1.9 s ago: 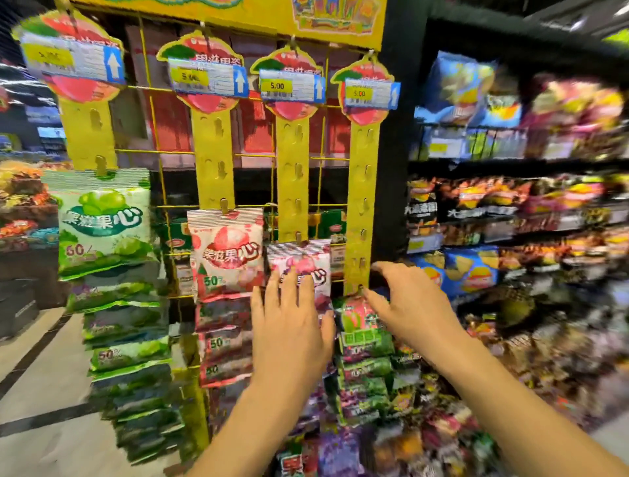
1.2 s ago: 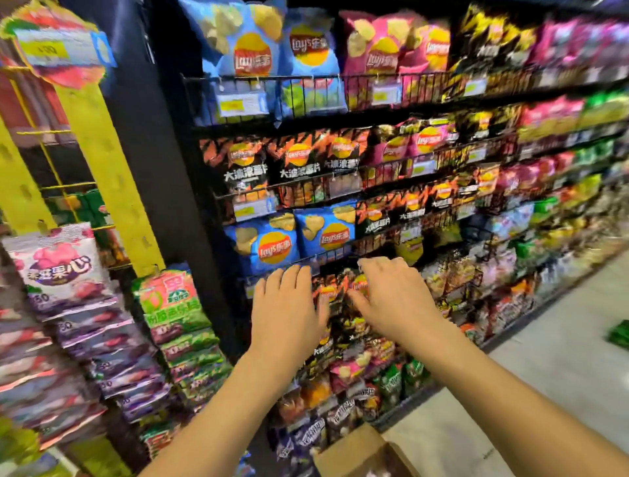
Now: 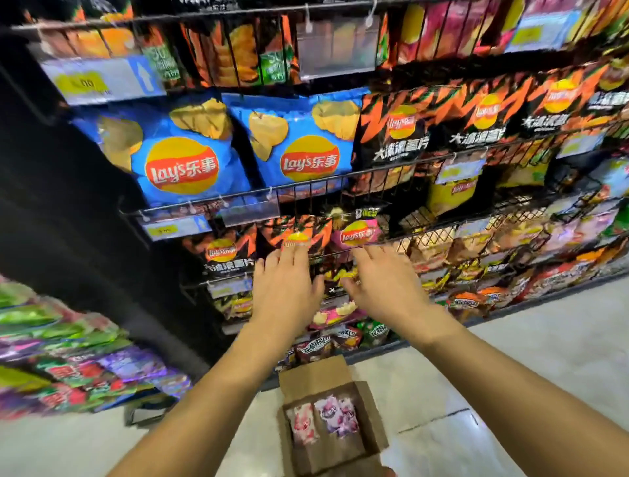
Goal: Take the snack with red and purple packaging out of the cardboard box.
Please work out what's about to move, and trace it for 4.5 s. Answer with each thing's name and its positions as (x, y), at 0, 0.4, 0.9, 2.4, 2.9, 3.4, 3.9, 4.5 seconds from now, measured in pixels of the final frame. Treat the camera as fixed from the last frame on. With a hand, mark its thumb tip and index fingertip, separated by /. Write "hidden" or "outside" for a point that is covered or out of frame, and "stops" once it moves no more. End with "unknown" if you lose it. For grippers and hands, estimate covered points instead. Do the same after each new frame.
red snack packet: (303, 423) (303, 423) hidden (308, 424) (312, 413) (295, 384) (266, 294) (90, 42)
purple snack packet: (329, 412) (329, 412) (329, 412) (329, 414) (336, 406) (325, 372) (326, 281) (336, 74)
left hand: (320, 272)/(300, 245) (323, 321)/(304, 304) (317, 380)/(303, 367) (313, 425)/(293, 422) (317, 415)/(304, 410) (301, 380)/(294, 375) (273, 277)/(265, 272) (128, 10)/outside
right hand: (340, 276)/(355, 251) (342, 308)/(347, 289) (333, 374)/(335, 360) (331, 412)/(338, 408) (338, 405)/(340, 396) (324, 361)/(328, 355) (322, 261)/(330, 258) (330, 6)/(346, 49)

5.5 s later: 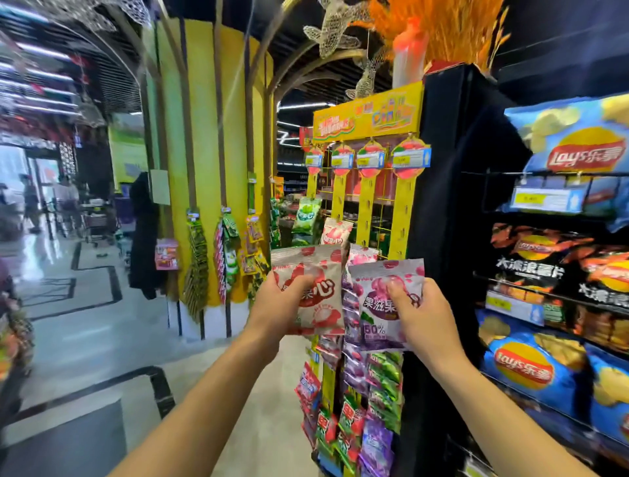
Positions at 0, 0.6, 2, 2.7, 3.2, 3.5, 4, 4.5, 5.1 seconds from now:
red snack packet: (309, 290) (218, 267) (313, 228) (315, 220) (314, 221) (317, 222) (324, 213) (332, 213) (331, 222)
purple snack packet: (386, 304) (288, 280) (359, 247) (369, 246) (362, 250) stops
left hand: (315, 275)/(314, 271) (225, 257)/(227, 254) (320, 223)/(324, 223) (322, 214)/(323, 220) (322, 216)/(318, 222) (323, 214)/(324, 217) (327, 204)/(332, 207) (334, 200)/(338, 203) (334, 211)/(329, 212)
right hand: (390, 281)/(398, 290) (279, 256)/(291, 271) (356, 228)/(360, 239) (367, 227)/(370, 240) (359, 232)/(368, 241) (358, 236)/(375, 232) (342, 174)/(349, 183) stops

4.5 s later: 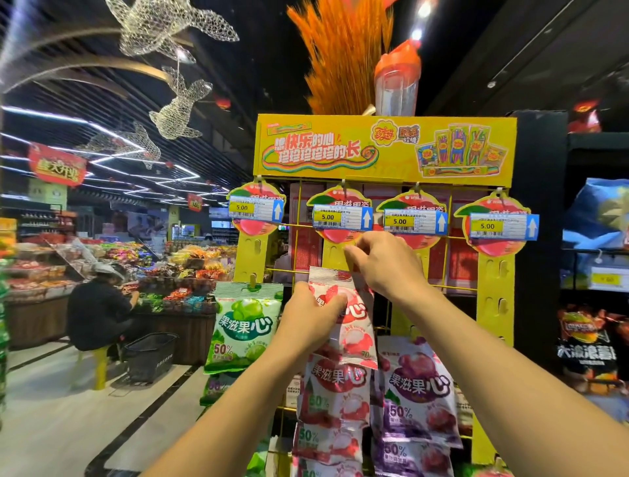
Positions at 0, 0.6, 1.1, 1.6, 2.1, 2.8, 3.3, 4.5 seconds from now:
red snack packet: (342, 317) (336, 336) stops
left hand: (349, 291)/(330, 292) (338, 311)/(313, 312) (341, 333)/(305, 313) (340, 391)/(319, 348) outside/(412, 462) outside outside outside
right hand: (344, 241)/(354, 256) (345, 241)/(355, 257) (344, 242)/(356, 255) (347, 315)/(373, 305) outside/(493, 460) outside outside outside

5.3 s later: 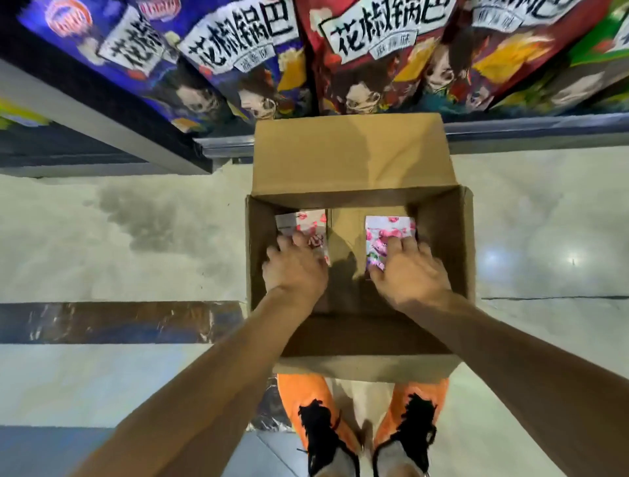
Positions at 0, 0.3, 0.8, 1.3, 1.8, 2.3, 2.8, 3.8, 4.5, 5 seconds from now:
red snack packet: (303, 234) (304, 235) (318, 244) (323, 227) hidden hidden hidden hidden hidden hidden
purple snack packet: (389, 241) (389, 244) (375, 246) (391, 238) hidden hidden hidden hidden hidden hidden
left hand: (322, 255)/(293, 230) (320, 245)/(284, 234) (324, 248)/(299, 242) (335, 232)/(306, 214) unknown
right hand: (371, 262)/(393, 235) (376, 248)/(411, 238) (369, 252)/(399, 243) (382, 239)/(406, 221) unknown

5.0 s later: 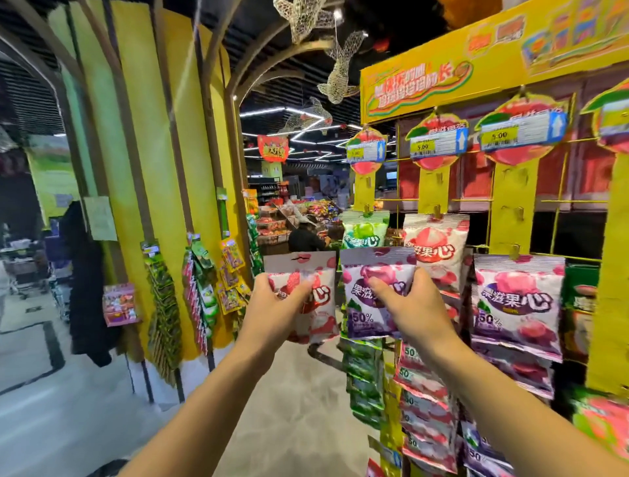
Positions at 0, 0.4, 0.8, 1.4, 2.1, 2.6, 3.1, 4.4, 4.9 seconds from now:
red snack packet: (302, 296) (361, 259) (406, 233) (408, 223) (415, 223) (422, 207) (429, 200) (423, 218) (423, 218)
purple snack packet: (377, 292) (442, 273) (528, 262) (539, 256) (522, 268) (531, 266) stops
left hand: (310, 279)/(292, 277) (370, 246)/(354, 245) (419, 214)/(404, 219) (420, 206)/(405, 209) (427, 200)/(408, 206) (428, 187)/(406, 190) (435, 182)/(407, 180) (424, 227)/(401, 215) (453, 264)/(443, 237)
right hand: (372, 277)/(389, 281) (431, 253)/(452, 267) (501, 224)/(525, 244) (516, 226)/(539, 241) (501, 225)/(566, 220) (446, 135)/(468, 149) (451, 127)/(469, 146) (447, 137)/(471, 132) (487, 233)/(532, 223)

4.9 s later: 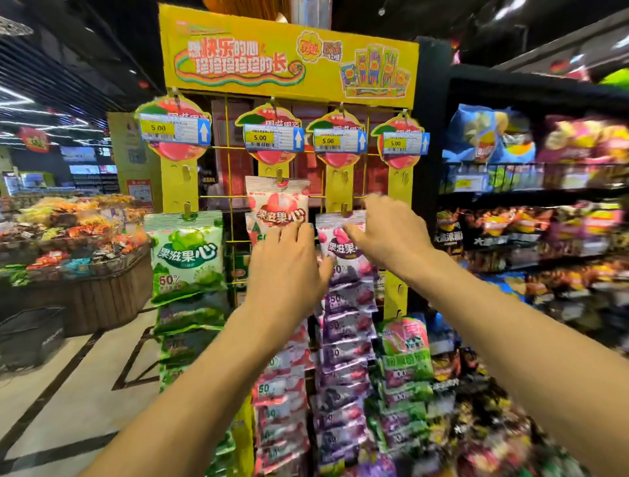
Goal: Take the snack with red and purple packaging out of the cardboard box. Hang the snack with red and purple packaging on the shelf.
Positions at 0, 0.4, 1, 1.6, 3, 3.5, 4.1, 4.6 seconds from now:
left hand: (334, 256)/(309, 233) (432, 343)/(408, 318) (556, 395)/(523, 366) (585, 440)/(561, 425) outside outside outside outside
right hand: (344, 224)/(366, 214) (440, 330)/(458, 316) (573, 392)/(586, 381) (617, 444)/outside outside outside outside outside

